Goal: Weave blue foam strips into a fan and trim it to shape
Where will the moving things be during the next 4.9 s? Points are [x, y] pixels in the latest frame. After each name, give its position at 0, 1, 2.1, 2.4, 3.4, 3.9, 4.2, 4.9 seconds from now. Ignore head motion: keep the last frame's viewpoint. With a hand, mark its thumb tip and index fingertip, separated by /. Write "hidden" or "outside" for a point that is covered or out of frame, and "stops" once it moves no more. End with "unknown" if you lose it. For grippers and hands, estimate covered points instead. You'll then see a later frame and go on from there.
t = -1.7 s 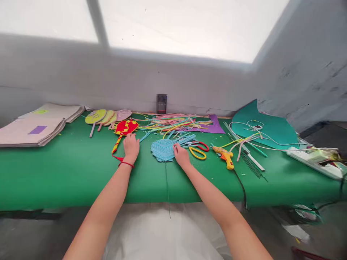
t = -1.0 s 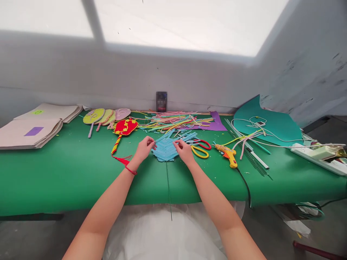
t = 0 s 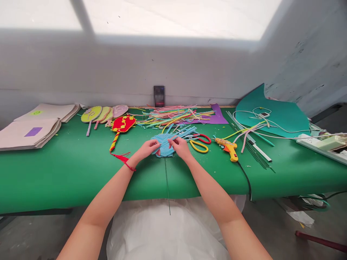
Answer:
blue woven fan with wire stem: [164, 145] [163, 145] [163, 145] [163, 145] [163, 145] [163, 145] [163, 145] [173, 144]
long blue strips: hidden hidden [160, 138] [164, 144] [146, 135] [137, 131] [131, 142] [131, 142]
left hand: [163, 144]/[159, 149] [155, 134]/[154, 143] [167, 148]/[165, 154] [167, 152]/[164, 158] [164, 153]/[159, 161] [138, 134]/[138, 135] [153, 136]/[151, 140] [164, 133]/[169, 138]
right hand: [168, 139]/[170, 144] [170, 134]/[171, 142] [170, 136]/[172, 143] [162, 147]/[161, 146] [168, 138]/[167, 147] [195, 137]/[196, 138] [194, 144]/[199, 142] [194, 142]/[198, 143]

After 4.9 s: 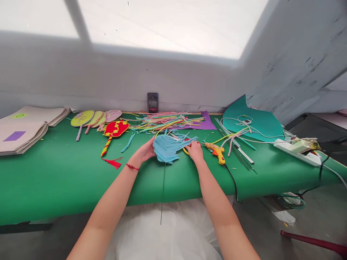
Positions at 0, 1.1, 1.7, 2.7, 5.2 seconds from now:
blue woven fan with wire stem: [165, 148] [151, 132] [150, 132] [149, 114] [160, 124]
red and yellow scissors: [187, 149] [191, 141] [188, 139] [180, 135] [179, 140]
left hand: [158, 137]/[162, 142] [145, 131]/[145, 128] [144, 131]/[144, 128] [143, 114]/[142, 112] [154, 124]/[153, 122]
right hand: [186, 147]/[189, 147] [186, 139]/[189, 145] [184, 141]/[188, 141] [174, 137]/[174, 130] [172, 137]/[174, 140]

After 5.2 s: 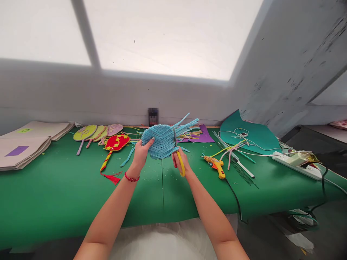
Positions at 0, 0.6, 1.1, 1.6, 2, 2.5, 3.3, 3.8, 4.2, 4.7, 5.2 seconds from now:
blue woven fan with wire stem: [160, 141] [159, 142] [147, 142] [157, 154] [156, 154] [156, 154] [155, 151] [153, 149] [159, 159] stops
red and yellow scissors: [178, 155] [178, 157] [179, 158] [189, 164] [192, 167] stops
short blue strip: hidden hidden hidden hidden hidden hidden hidden [180, 148] [197, 140] [193, 141] hidden
left hand: [154, 139]/[153, 137] [154, 139]/[152, 137] [139, 142]/[139, 139] [150, 150]/[151, 149] [148, 150]/[150, 149] [148, 150]/[150, 150] [147, 148]/[148, 147] [144, 147]/[147, 146] [155, 155]/[154, 154] [152, 159]/[150, 159] [168, 165]/[165, 155]

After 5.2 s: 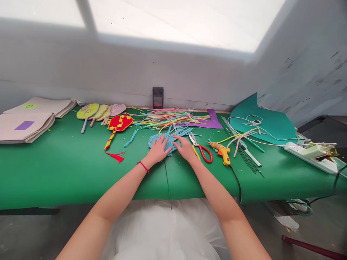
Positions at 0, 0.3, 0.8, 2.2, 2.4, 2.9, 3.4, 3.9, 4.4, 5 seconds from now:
left hand: [171, 148]/[169, 138] [171, 151]/[169, 140] [171, 151]/[170, 141] [151, 139]/[150, 140] [154, 140]/[153, 138] [152, 138]/[151, 136] [160, 135]/[162, 135] [145, 140]/[150, 137] [146, 156]/[150, 147] [160, 164]/[160, 152]
right hand: [174, 142]/[172, 137] [174, 149]/[172, 143] [175, 149]/[173, 145] [177, 146]/[176, 143] [176, 147]/[175, 143] [176, 143]/[173, 142] [175, 144]/[173, 142] [167, 158]/[169, 161] stops

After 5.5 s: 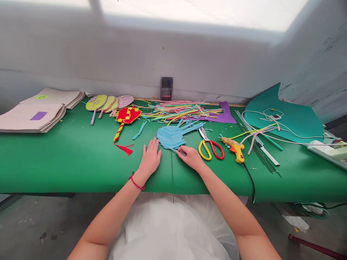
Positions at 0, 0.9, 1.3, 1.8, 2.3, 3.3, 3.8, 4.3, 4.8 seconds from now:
yellow hot glue gun: [235, 147] [235, 147] [235, 147] [235, 147] [235, 147] [235, 147] [235, 147] [234, 146] [242, 142]
left hand: [160, 150]/[160, 140] [170, 159]/[170, 146] [172, 160]/[171, 147] unknown
right hand: [178, 153]/[179, 155] [179, 153]/[179, 156] [177, 150]/[176, 148] [174, 149]/[173, 150] [175, 148]/[173, 150] [181, 146]/[180, 147] [188, 139]/[186, 140] [243, 148]/[244, 150] [242, 146]/[244, 150]

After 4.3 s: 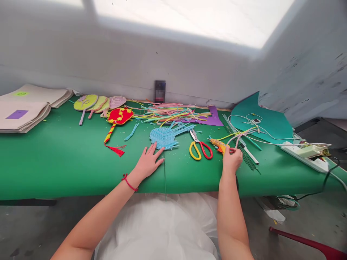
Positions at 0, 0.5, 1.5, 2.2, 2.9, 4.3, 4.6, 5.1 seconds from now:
yellow hot glue gun: [221, 147] [228, 143] [186, 143] [177, 142] [172, 144] [179, 147] [185, 148] [184, 149]
left hand: [163, 159]/[164, 148] [160, 154]/[161, 144] [154, 145]/[154, 145] [153, 141]/[153, 141] stops
right hand: [228, 148]/[229, 150] [228, 147]/[230, 150] [179, 149]/[191, 145] [176, 150]/[183, 144] [175, 151]/[177, 146] [182, 157]/[185, 151] [187, 157]/[190, 151] [186, 157]/[189, 152]

